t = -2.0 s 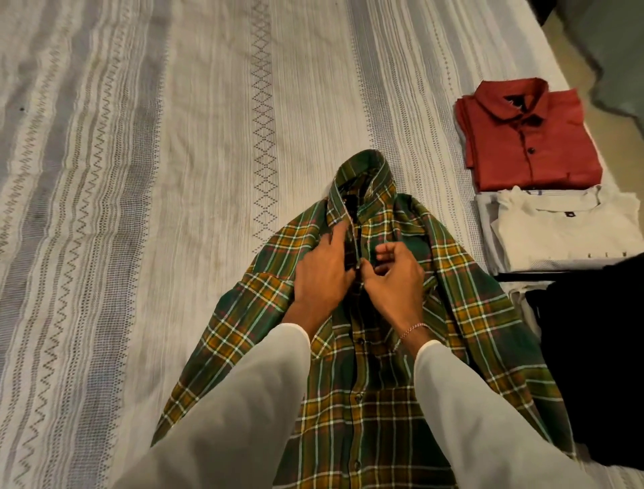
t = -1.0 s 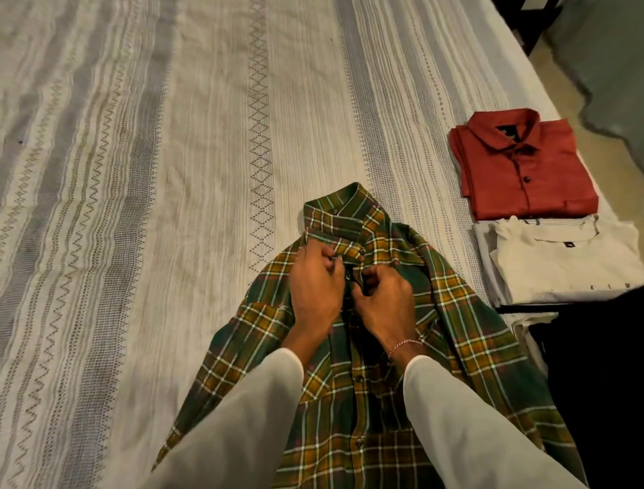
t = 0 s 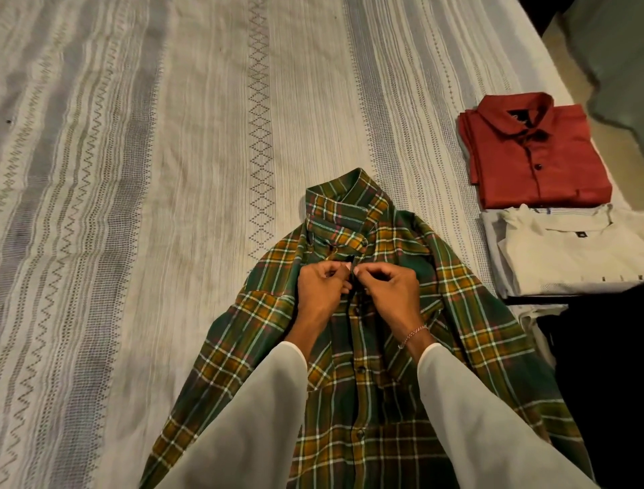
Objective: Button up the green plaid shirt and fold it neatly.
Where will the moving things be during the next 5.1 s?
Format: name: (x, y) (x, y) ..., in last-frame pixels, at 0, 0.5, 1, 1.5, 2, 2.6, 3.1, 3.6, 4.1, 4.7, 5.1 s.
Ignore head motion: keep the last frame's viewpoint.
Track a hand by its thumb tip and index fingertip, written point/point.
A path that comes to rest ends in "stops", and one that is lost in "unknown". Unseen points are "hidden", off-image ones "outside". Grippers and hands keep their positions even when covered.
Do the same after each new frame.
green plaid shirt: (360, 389) (360, 389) (362, 389) (360, 377) stops
left hand: (344, 263)/(350, 270) (345, 263)/(350, 271) (347, 267)/(338, 264) (344, 233)/(319, 194) (330, 244)/(329, 240) (342, 219)/(345, 219) (340, 228)/(346, 226) (344, 240)/(344, 233) (351, 249)/(352, 240) (353, 238)/(337, 231) (301, 215)/(304, 226)
right hand: (360, 269)/(356, 266) (354, 268)/(353, 270) (358, 268)/(355, 272) (357, 236)/(336, 212) (356, 234)/(357, 227) (353, 225)/(357, 212) (354, 224)/(356, 216) (352, 232)/(354, 227) (353, 237)/(355, 234) (355, 230)/(368, 231) (384, 209)/(381, 220)

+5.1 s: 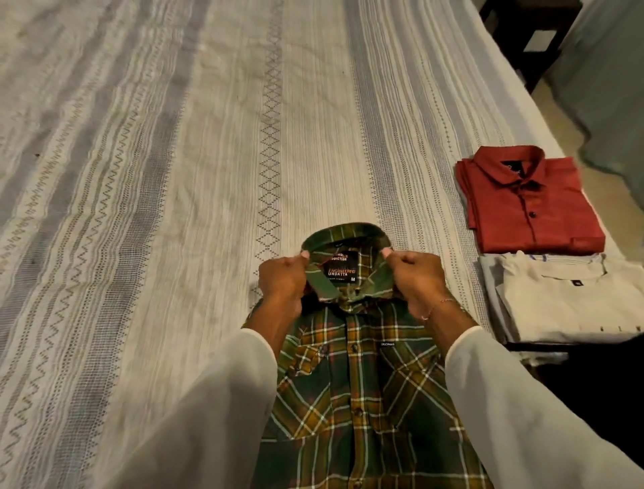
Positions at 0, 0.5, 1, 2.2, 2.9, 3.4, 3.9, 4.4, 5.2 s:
green plaid shirt: (359, 419) (358, 424) (358, 428) (360, 455) (358, 459) (358, 458) (358, 450) (359, 425) outside
left hand: (305, 254)/(307, 264) (297, 252)/(308, 257) (318, 246)/(319, 259) (326, 275)/(317, 301) (316, 273)/(306, 272) (304, 270)/(300, 282) (336, 314)/(325, 316) (313, 295)/(284, 280) (111, 260)/(54, 193)
right hand: (384, 251)/(382, 262) (402, 253)/(388, 258) (392, 247)/(388, 249) (392, 276)/(385, 281) (411, 301)/(398, 296) (410, 298)/(402, 277) (380, 311)/(388, 316) (406, 280)/(408, 264) outside

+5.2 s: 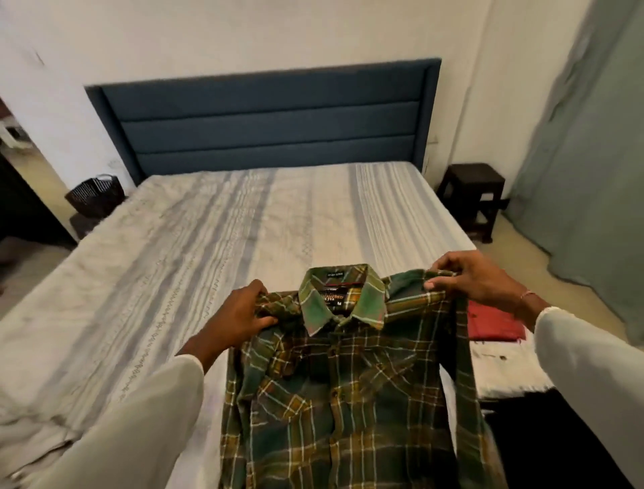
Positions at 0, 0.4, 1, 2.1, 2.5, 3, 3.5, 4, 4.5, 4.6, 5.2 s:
green plaid shirt: (344, 408) (346, 381) (302, 345) (213, 290) (229, 291) (235, 278) (231, 279) (203, 332) (217, 378) (215, 379) (139, 352)
left hand: (278, 322)/(266, 303) (191, 203)/(202, 211) (145, 193)/(65, 93) outside outside outside outside outside/(116, 14) (191, 60)/(191, 86) (180, 47)/(177, 71) outside
right hand: (429, 290)/(432, 281) (492, 174)/(488, 175) outside outside outside outside outside outside unknown

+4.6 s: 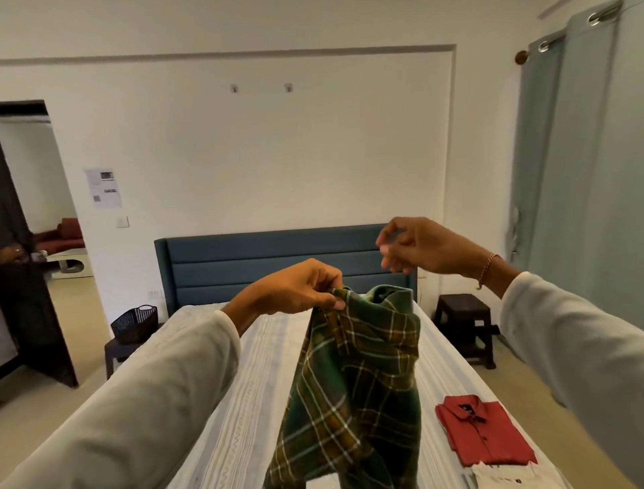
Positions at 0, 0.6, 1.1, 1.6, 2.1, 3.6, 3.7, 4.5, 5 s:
green plaid shirt: (352, 405) (333, 392) (336, 393) (328, 375) (336, 392) outside outside outside outside
left hand: (343, 301)/(338, 304) (329, 275)/(330, 276) (297, 268)/(299, 271) (231, 236)/(231, 242) (218, 263)/(222, 265) (178, 446)/(183, 441) (212, 435)/(213, 435) (287, 444)/(285, 447) (291, 437)/(286, 441)
right hand: (383, 249)/(379, 242) (359, 282)/(332, 251) (357, 273)/(361, 272) (424, 258)/(424, 263) (428, 262)/(439, 270) (506, 416)/(503, 419) (468, 425)/(470, 423) (390, 440)/(397, 438) (385, 435)/(393, 433)

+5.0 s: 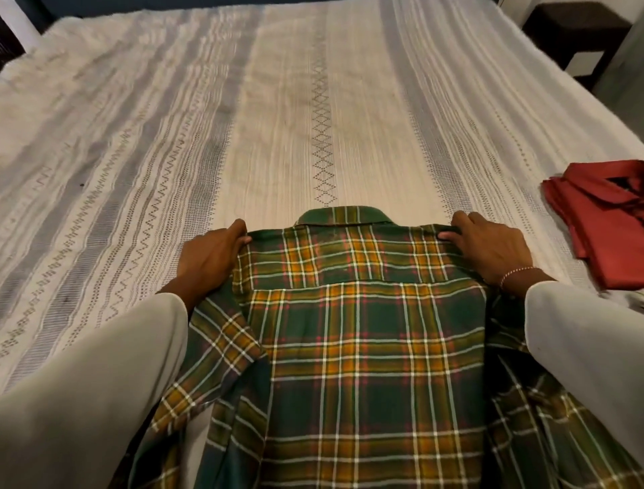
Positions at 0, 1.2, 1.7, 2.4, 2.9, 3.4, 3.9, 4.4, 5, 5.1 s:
green plaid shirt: (367, 378) outside outside outside outside outside outside outside outside outside
left hand: (248, 233)/(241, 238) (266, 469)/(261, 423) outside outside outside outside outside outside outside outside
right hand: (443, 231)/(457, 228) (449, 465)/(451, 399) outside outside outside outside outside outside outside outside

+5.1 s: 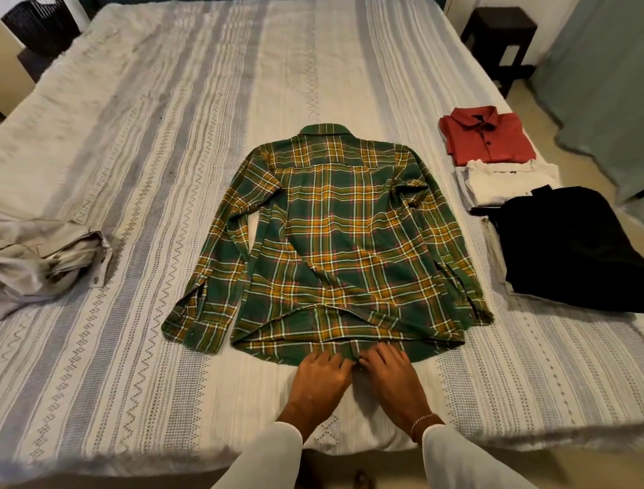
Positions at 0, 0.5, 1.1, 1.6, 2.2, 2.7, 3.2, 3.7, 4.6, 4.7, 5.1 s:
green plaid shirt: (333, 239) (334, 238) (334, 242) (337, 245) (333, 248) (333, 223) (345, 205) (344, 209) (347, 207) stops
left hand: (341, 403)/(340, 383) (330, 356)/(326, 348) (298, 398)/(298, 379) (290, 332)/(275, 305) (336, 276)/(321, 258) (384, 223)/(376, 205) (420, 200)/(404, 198) (413, 189)/(407, 195) (394, 146)/(392, 142) (393, 144)/(390, 145) (394, 139)/(389, 135)
right hand: (356, 386)/(360, 364) (367, 342)/(370, 332) (384, 384)/(381, 368) (429, 323)/(431, 310) (449, 271)/(471, 257) (483, 170)/(486, 173) (534, 100)/(537, 99) (412, 211)/(421, 215) (412, 201)/(415, 209) (414, 201)/(416, 210) (411, 196)/(420, 206)

